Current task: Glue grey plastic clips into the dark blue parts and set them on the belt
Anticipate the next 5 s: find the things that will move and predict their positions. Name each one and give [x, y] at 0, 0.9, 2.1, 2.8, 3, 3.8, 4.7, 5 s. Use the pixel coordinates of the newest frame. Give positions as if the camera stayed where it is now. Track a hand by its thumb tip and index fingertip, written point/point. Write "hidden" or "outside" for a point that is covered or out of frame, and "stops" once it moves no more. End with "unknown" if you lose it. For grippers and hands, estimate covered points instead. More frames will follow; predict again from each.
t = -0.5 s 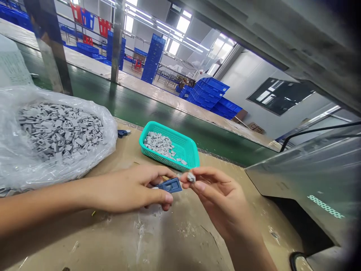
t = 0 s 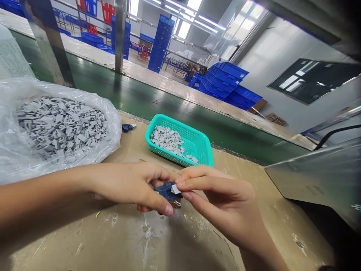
dark blue plastic part: [167, 192] [165, 158] [133, 99] hidden hidden hidden hidden hidden
small grey plastic clip: [176, 189] [169, 157] hidden hidden hidden hidden hidden hidden
dark blue plastic part: [127, 128] [127, 128] hidden hidden [119, 115] [143, 147] [160, 191] [157, 189]
small grey plastic clip: hidden hidden hidden [188, 193] [181, 196] [180, 196] [182, 197] [193, 191]
left hand: [179, 214]/[182, 208] [176, 149]/[183, 156] [136, 118]/[136, 116] unknown
right hand: [186, 189]/[179, 191] [193, 175]/[197, 141] [198, 142]/[190, 143] [192, 196]/[190, 192] [186, 198]/[182, 197] [184, 198]/[180, 199] [186, 198]/[182, 200] [195, 195]/[191, 194]

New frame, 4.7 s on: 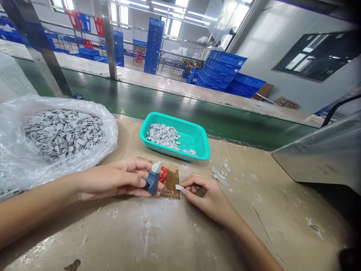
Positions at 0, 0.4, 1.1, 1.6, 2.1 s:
dark blue plastic part: [152, 181] [147, 177] [155, 194] [158, 199] [142, 150]
small grey plastic clip: [179, 187] [188, 180] [190, 174] [166, 202] [151, 157]
left hand: [153, 181]/[166, 173] [156, 183]/[164, 172] [159, 205]/[149, 191] [160, 205]/[154, 201] [161, 168]/[164, 165]
right hand: [183, 188]/[180, 190] [190, 183]/[187, 183] [190, 179]/[187, 177] [172, 204]/[170, 205] [158, 214]/[156, 166]

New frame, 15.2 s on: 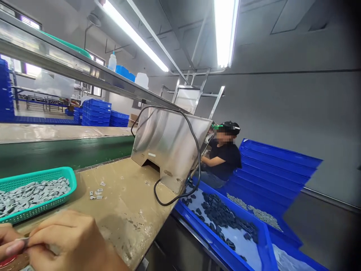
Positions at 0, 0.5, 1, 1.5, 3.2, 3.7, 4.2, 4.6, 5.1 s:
dark blue plastic part: hidden hidden hidden outside hidden outside [15, 222] [10, 226] outside
small grey plastic clip: hidden hidden [49, 214] [2, 232] [37, 232] [37, 222] outside outside hidden

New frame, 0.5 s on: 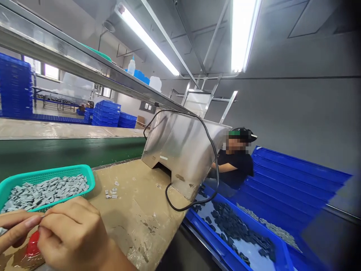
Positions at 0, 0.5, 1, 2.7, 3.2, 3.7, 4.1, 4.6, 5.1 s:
dark blue plastic part: hidden hidden outside hidden [14, 220] [48, 214] [45, 218] [22, 185] outside
small grey plastic clip: hidden [79, 210] [41, 222] [64, 225] [67, 217] [39, 215] [30, 220] hidden hidden
right hand: [51, 223]/[37, 235] [77, 208]/[73, 210] [53, 215]/[41, 224] [71, 222]/[66, 224] [72, 211]/[62, 216] [46, 218]/[40, 216] [39, 225]/[26, 229] [29, 242]/[39, 203] [61, 212]/[52, 199]

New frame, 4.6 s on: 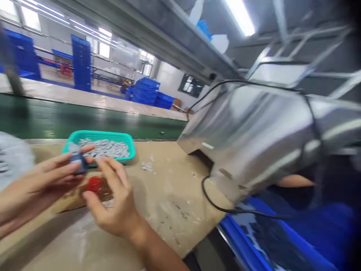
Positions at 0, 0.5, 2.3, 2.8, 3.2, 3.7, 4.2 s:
dark blue plastic part: [86, 137] [69, 100] [129, 126] [129, 126] hidden hidden hidden
white glue bottle with blue nozzle: hidden hidden hidden [14, 230] outside [3, 256] [2, 257]
right hand: [91, 187]/[98, 156] [113, 170]/[107, 156] unknown

